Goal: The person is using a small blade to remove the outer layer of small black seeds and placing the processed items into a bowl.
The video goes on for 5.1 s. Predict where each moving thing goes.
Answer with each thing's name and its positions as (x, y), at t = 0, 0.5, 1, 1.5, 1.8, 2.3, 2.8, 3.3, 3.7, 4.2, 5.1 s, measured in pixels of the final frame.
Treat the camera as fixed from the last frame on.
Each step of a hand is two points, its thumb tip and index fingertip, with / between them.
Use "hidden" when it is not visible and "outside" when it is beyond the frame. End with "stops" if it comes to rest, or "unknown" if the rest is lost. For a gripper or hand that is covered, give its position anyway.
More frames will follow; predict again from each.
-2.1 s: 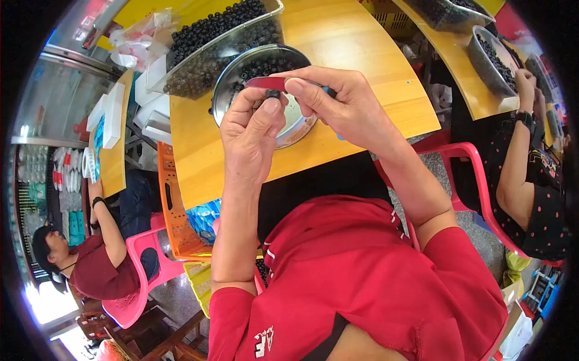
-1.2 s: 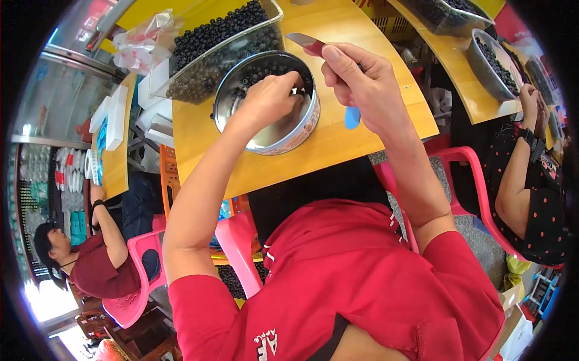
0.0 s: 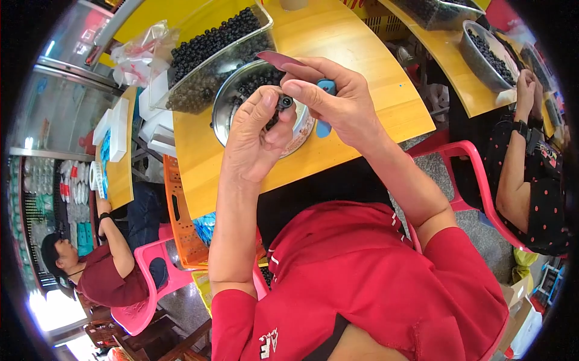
small knife with blue handle: (306, 72) (304, 81) (299, 83) (294, 94) (292, 94) (321, 63) (324, 64) (319, 68) (304, 84) (290, 87) (279, 97)
small black seed: (285, 102) (284, 105) (281, 105) (268, 100) (267, 99) hidden hidden hidden hidden hidden hidden
small black seed: hidden hidden hidden hidden hidden hidden hidden hidden (271, 94) (268, 99) (254, 108)
handful of black seeds: (271, 121) (259, 118) hidden hidden hidden (242, 102) (244, 108) (246, 115) (248, 120) hidden hidden
left hand: (263, 92)/(282, 92) (279, 109)/(280, 96) (274, 110)/(281, 95) (266, 107)/(265, 91) (263, 106)/(262, 92) (238, 82)/(248, 78) (269, 106)/(267, 104) (283, 99)/(272, 93) (263, 92)/(271, 98) (254, 88)/(264, 94) (258, 117)/(254, 104)
right hand: (292, 85)/(285, 63) (287, 91)/(284, 68) (288, 94)/(278, 80) (289, 93)/(271, 82) (285, 95)/(271, 86) (316, 59)/(300, 64) (314, 59)/(303, 69) (309, 64)/(294, 66) (287, 82)/(281, 81) (270, 90)/(266, 84) (264, 105)/(255, 94)

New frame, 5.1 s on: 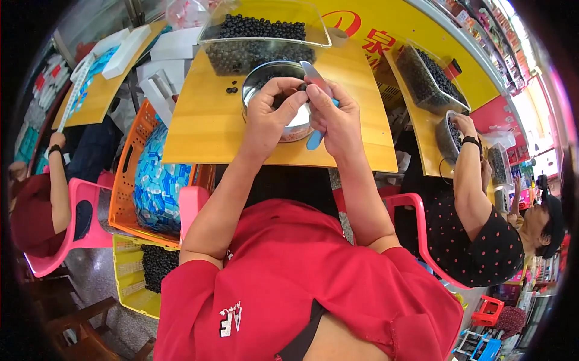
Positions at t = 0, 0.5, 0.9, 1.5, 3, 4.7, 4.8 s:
small knife with blue handle: (324, 91) (318, 93) (326, 92) (320, 95) (343, 93) (324, 82) (325, 82)
left hand: (302, 95)/(303, 86) (302, 98)/(304, 88) (297, 93)/(302, 85) (290, 92)/(296, 84) (278, 101)/(279, 96) (302, 85)/(304, 77) (300, 85)/(303, 77)
right hand: (313, 89)/(307, 80) (314, 85)/(303, 78) (323, 85)/(309, 81) (315, 87)/(302, 94) (342, 83)/(329, 93) (312, 76)/(306, 71) (313, 74)/(306, 70)

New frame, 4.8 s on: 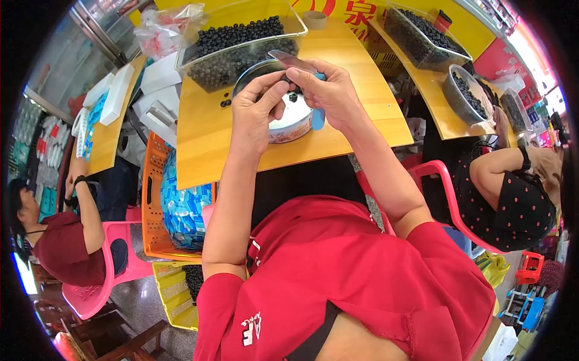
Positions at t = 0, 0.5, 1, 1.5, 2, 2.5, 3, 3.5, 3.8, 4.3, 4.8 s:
small knife with blue handle: (309, 72) (311, 81) (307, 81) (320, 81) (334, 74) (334, 78) (332, 87) (334, 90) (333, 91) (330, 98) (337, 93)
small black seed: hidden hidden hidden hidden hidden (306, 91) (317, 100) (315, 102) (310, 102) (308, 101) (238, 115)
handful of black seeds: hidden hidden (271, 110) (277, 106) (280, 108) (284, 110) (289, 113) (286, 115) (274, 120) (255, 130) (237, 141)
left hand: (285, 83)/(286, 74) (279, 80)/(279, 72) (280, 82)/(282, 76) (282, 78)/(288, 72) (289, 94)/(282, 93) (305, 97)/(301, 91) (320, 107)/(318, 103) (314, 106)/(312, 97) (309, 106)/(310, 98) (304, 103)/(308, 96) (223, 118)/(244, 113)
right hand: (294, 69)/(287, 65) (296, 76)/(287, 67) (297, 78)/(287, 69) (307, 73)/(298, 74) (326, 67)/(317, 70) (322, 72)/(316, 71) (319, 85)/(313, 75) (324, 95)/(315, 82) (326, 93)/(313, 85) (325, 96)/(312, 85) (329, 91)/(319, 87)

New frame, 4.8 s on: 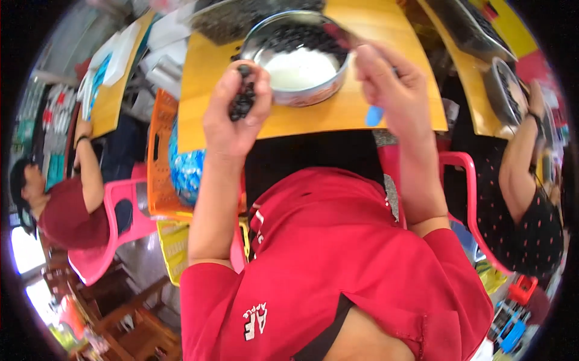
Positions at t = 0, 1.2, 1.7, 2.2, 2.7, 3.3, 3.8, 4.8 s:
small knife with blue handle: (373, 56) (382, 28) (381, 29) (350, 24) (340, 21) (333, 26) (333, 24) (359, 23)
small black seed: hidden hidden hidden (319, 24) (315, 29) (304, 26) (305, 27) hidden
left hand: (225, 74)/(253, 68) (264, 72)/(271, 66) (291, 52)/(295, 45) (315, 29)/(314, 15) (317, 32)/(315, 23) (299, 27)/(304, 21) (302, 30)/(306, 23) (312, 66)/(311, 57)
right hand: (363, 52)/(351, 45) (377, 23)/(363, 22) (372, 21)/(361, 23) (338, 15)/(328, 12) (324, 22)/(319, 13) (326, 21)/(315, 14) (325, 20)/(314, 20) (352, 18)/(340, 20)

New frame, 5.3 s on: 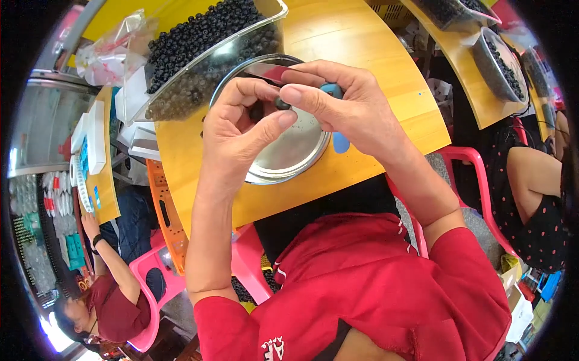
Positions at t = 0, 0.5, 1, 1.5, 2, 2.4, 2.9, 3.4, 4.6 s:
small knife with blue handle: (309, 82) (306, 80) (306, 83) (295, 96) (329, 70) (331, 68) (322, 75) (306, 81) (299, 80)
small black seed: (282, 103) (279, 103) (263, 103) (260, 105) hidden hidden hidden hidden hidden
small black seed: hidden hidden hidden hidden hidden (276, 101) (283, 90) (278, 98) (268, 102)
left hand: (292, 114)/(280, 93) (279, 111)/(275, 90) (263, 115)/(262, 94) (258, 109)/(255, 96) (224, 88)/(240, 89) (273, 107)/(271, 96) (277, 94)/(290, 84) (278, 108)/(282, 89) (260, 108)/(269, 91)
right hand: (288, 93)/(281, 77) (285, 93)/(280, 79) (295, 84)/(280, 70) (286, 98)/(265, 86) (320, 68)/(299, 66) (322, 66)/(303, 66) (310, 74)/(294, 68) (285, 88)/(277, 82) (277, 89)/(269, 75)

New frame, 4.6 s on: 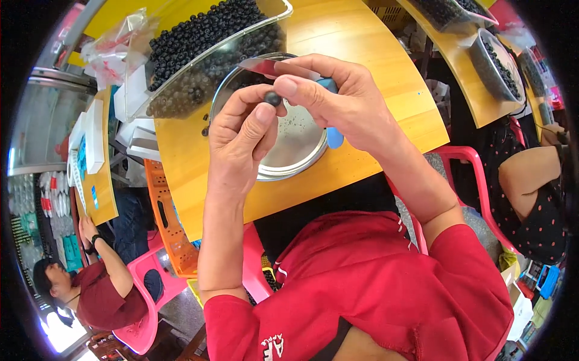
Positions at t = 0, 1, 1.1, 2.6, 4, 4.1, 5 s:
small knife with blue handle: (304, 77) (320, 77) (325, 70) (315, 83) (312, 94) (312, 94) (338, 68)
small black seed: hidden hidden hidden (285, 104) (272, 102) (271, 102) (159, 237)
handful of black seeds: hidden (254, 136) (255, 126) (254, 121) (246, 120) (246, 120) (170, 247)
left hand: (265, 104)/(273, 88) (257, 93)/(272, 94) (250, 86)/(273, 92) (296, 114)/(284, 102) (274, 114)/(267, 99) (274, 114)/(267, 100) (152, 242)/(161, 232)
right hand: (284, 84)/(274, 72) (309, 75)/(285, 74) (317, 68)/(293, 68) (295, 94)/(289, 76) (303, 90)/(279, 76) (302, 92)/(278, 78) (333, 60)/(309, 52)

